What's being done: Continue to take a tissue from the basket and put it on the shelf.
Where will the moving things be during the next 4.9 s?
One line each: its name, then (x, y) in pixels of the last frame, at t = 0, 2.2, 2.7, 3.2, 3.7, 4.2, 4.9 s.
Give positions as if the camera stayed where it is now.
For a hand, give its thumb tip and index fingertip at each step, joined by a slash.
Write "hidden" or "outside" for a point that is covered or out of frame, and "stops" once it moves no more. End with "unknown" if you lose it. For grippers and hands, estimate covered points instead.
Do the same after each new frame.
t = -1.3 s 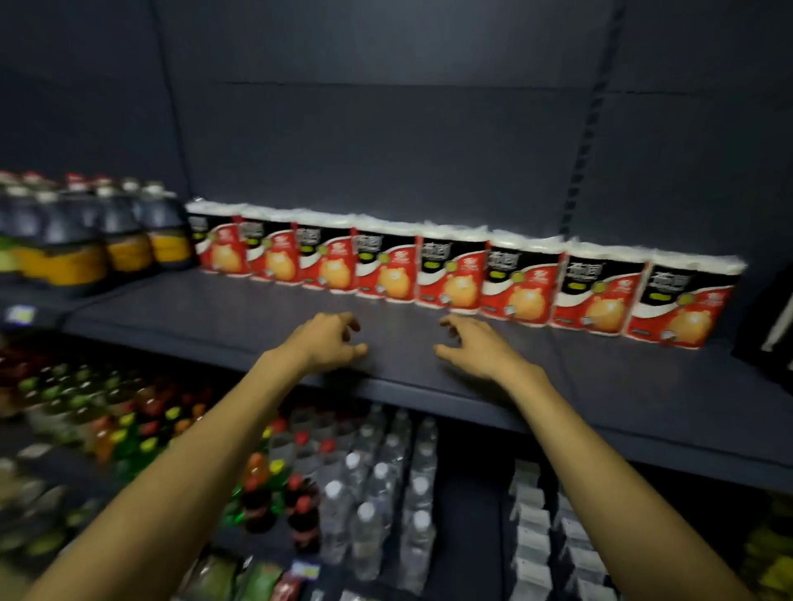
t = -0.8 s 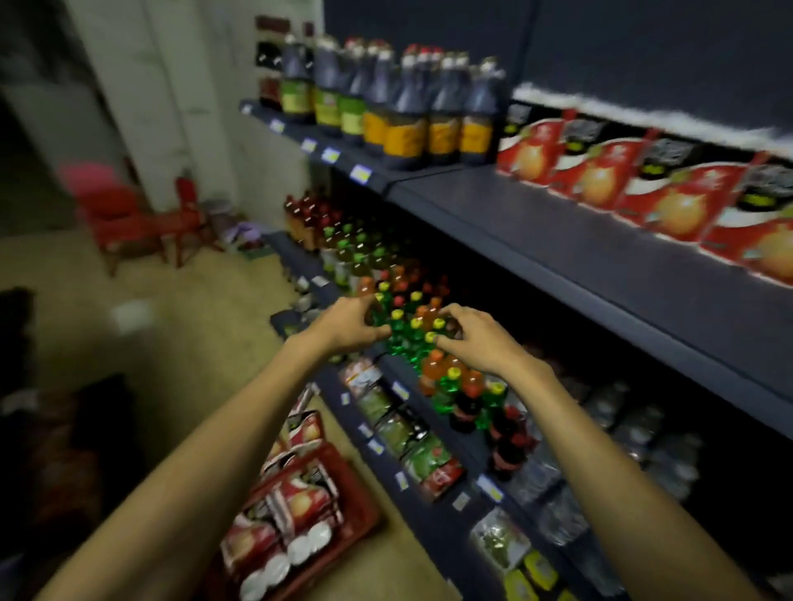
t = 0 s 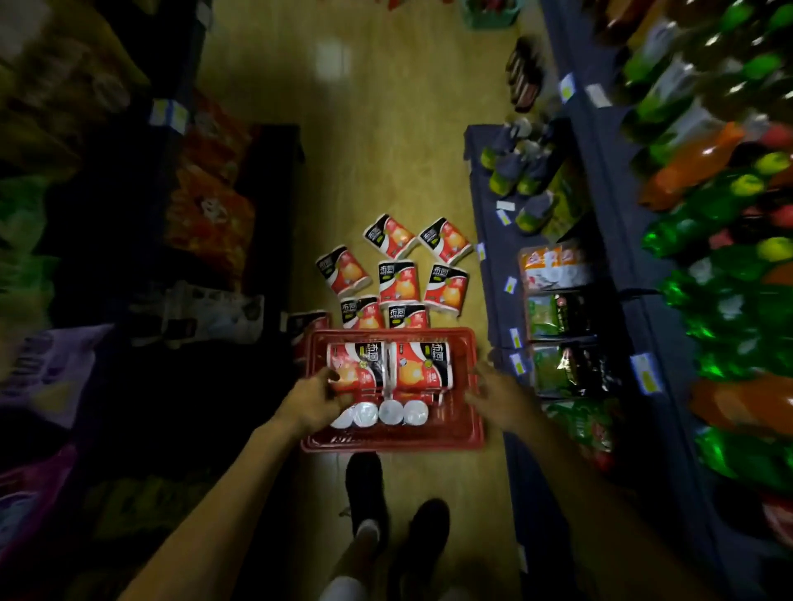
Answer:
red and black tissue pack: (356, 367) (368, 357) (376, 342) (372, 344) (364, 302) (370, 174) hidden
red and black tissue pack: (421, 366) (421, 366) (426, 364) (431, 363) (465, 324) (557, 223) hidden
left hand: (352, 399)/(340, 380) (371, 350)/(352, 330) (377, 325)/(359, 311) (372, 324)/(353, 314) (358, 274)/(336, 265) (366, 115)/(334, 104) unknown
right hand: (464, 397)/(464, 377) (438, 387)/(445, 391) unknown

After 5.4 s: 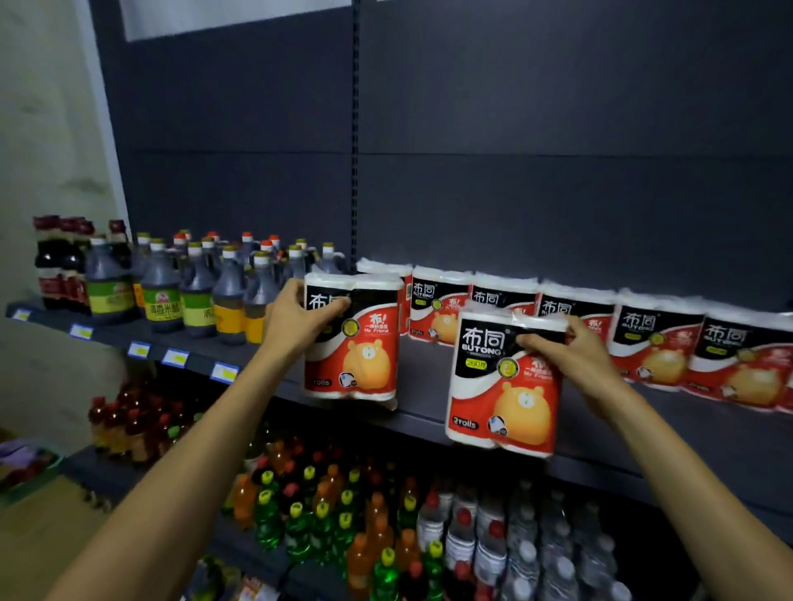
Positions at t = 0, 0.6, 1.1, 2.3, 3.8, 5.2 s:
red and black tissue pack: (352, 337) (368, 304) stops
red and black tissue pack: (506, 380) (456, 323) (443, 312) (419, 303) hidden hidden
left hand: (347, 299)/(319, 291) (363, 280)/(348, 271) (366, 285)/(353, 271) (372, 323)/(366, 311) outside outside
right hand: (515, 338)/(534, 322) (481, 303)/(503, 290) (468, 298)/(486, 291) (435, 300)/(473, 287) outside outside

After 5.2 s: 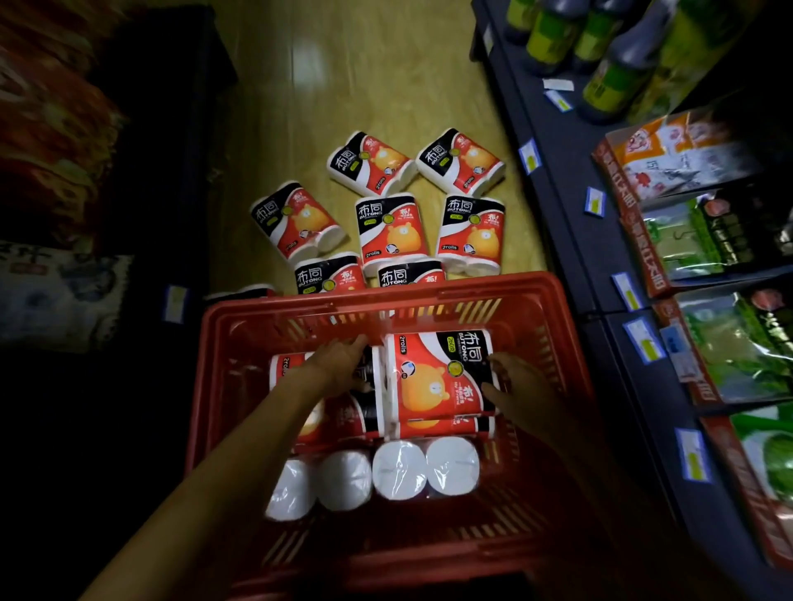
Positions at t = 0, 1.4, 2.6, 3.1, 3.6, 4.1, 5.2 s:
red and black tissue pack: (325, 393) (372, 296) hidden hidden hidden hidden hidden
left hand: (367, 389)/(370, 341) (373, 259)/(331, 217) unknown
right hand: (486, 386)/(487, 363) (459, 367)/(491, 382) unknown

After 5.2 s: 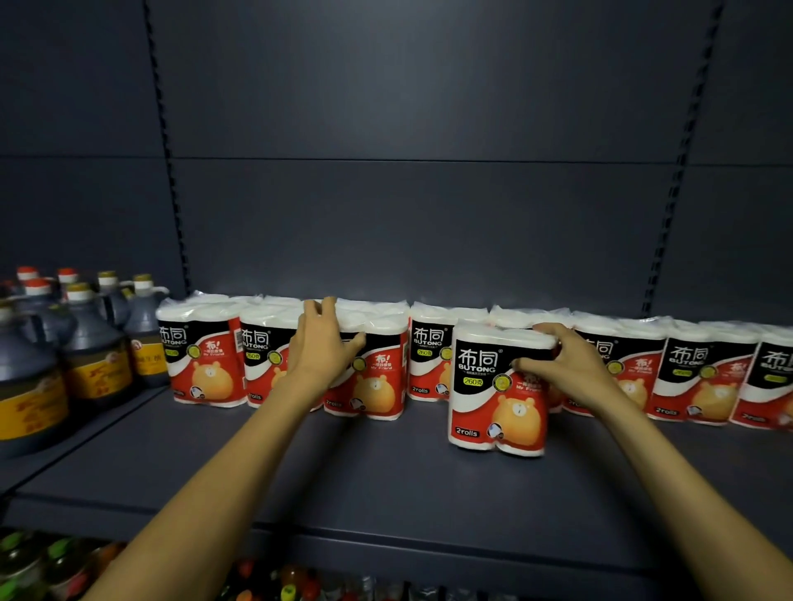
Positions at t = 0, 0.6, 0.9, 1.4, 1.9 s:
red and black tissue pack: (501, 389) (450, 367) (446, 366) (444, 356) (444, 356)
left hand: (363, 332)/(333, 301) (385, 388)/(377, 364) (373, 400)/(361, 371) (318, 443)/(304, 414) outside
right hand: (514, 363)/(532, 329) (458, 353)/(482, 318) (459, 353)/(488, 317) (435, 423)/(452, 408) outside

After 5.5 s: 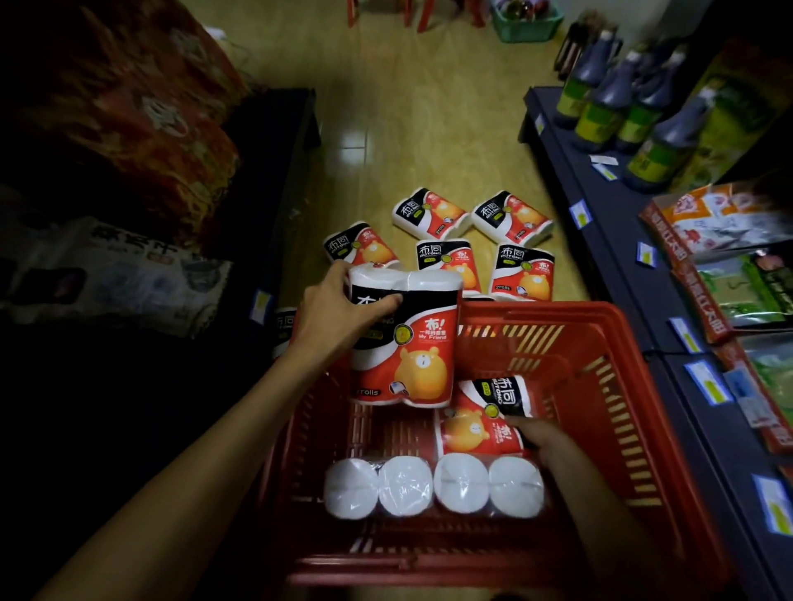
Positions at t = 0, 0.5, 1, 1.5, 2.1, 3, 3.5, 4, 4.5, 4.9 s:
red and black tissue pack: (404, 337) (400, 325) (398, 295) outside hidden hidden hidden hidden hidden hidden
red and black tissue pack: (483, 416) (485, 397) (555, 348) outside hidden hidden hidden hidden hidden hidden
left hand: (400, 297)/(368, 276) (394, 284)/(362, 264) (396, 249)/(363, 224) outside unknown
right hand: (503, 425)/(499, 430) (496, 407)/(522, 386) (573, 327)/(579, 285) outside unknown

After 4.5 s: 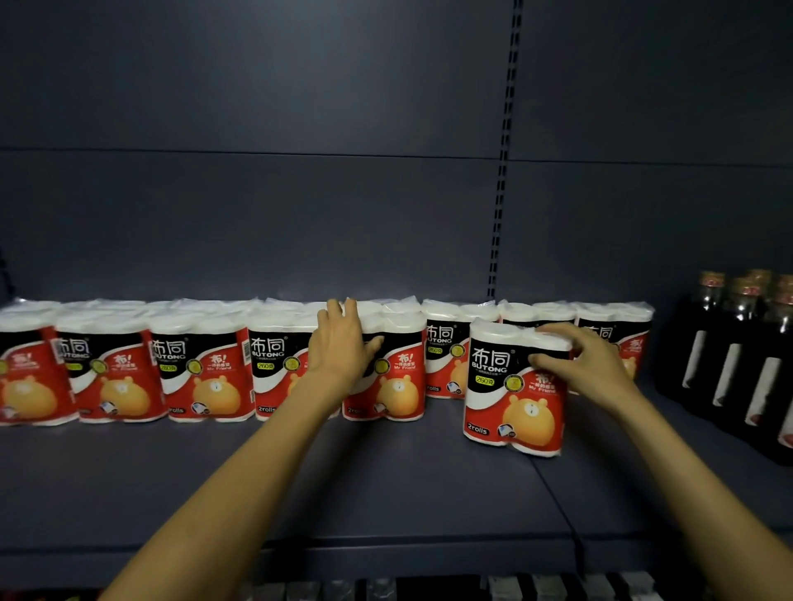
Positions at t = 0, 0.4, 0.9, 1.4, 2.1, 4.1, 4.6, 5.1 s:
red and black tissue pack: (517, 388) (472, 362) (467, 364) (471, 370) hidden hidden hidden hidden
left hand: (380, 334)/(351, 301) (389, 390)/(382, 370) (381, 407)/(370, 378) (294, 447)/(280, 415) unknown
right hand: (531, 357)/(537, 330) (485, 335)/(491, 309) (478, 345)/(487, 317) (373, 412)/(381, 372) outside unknown

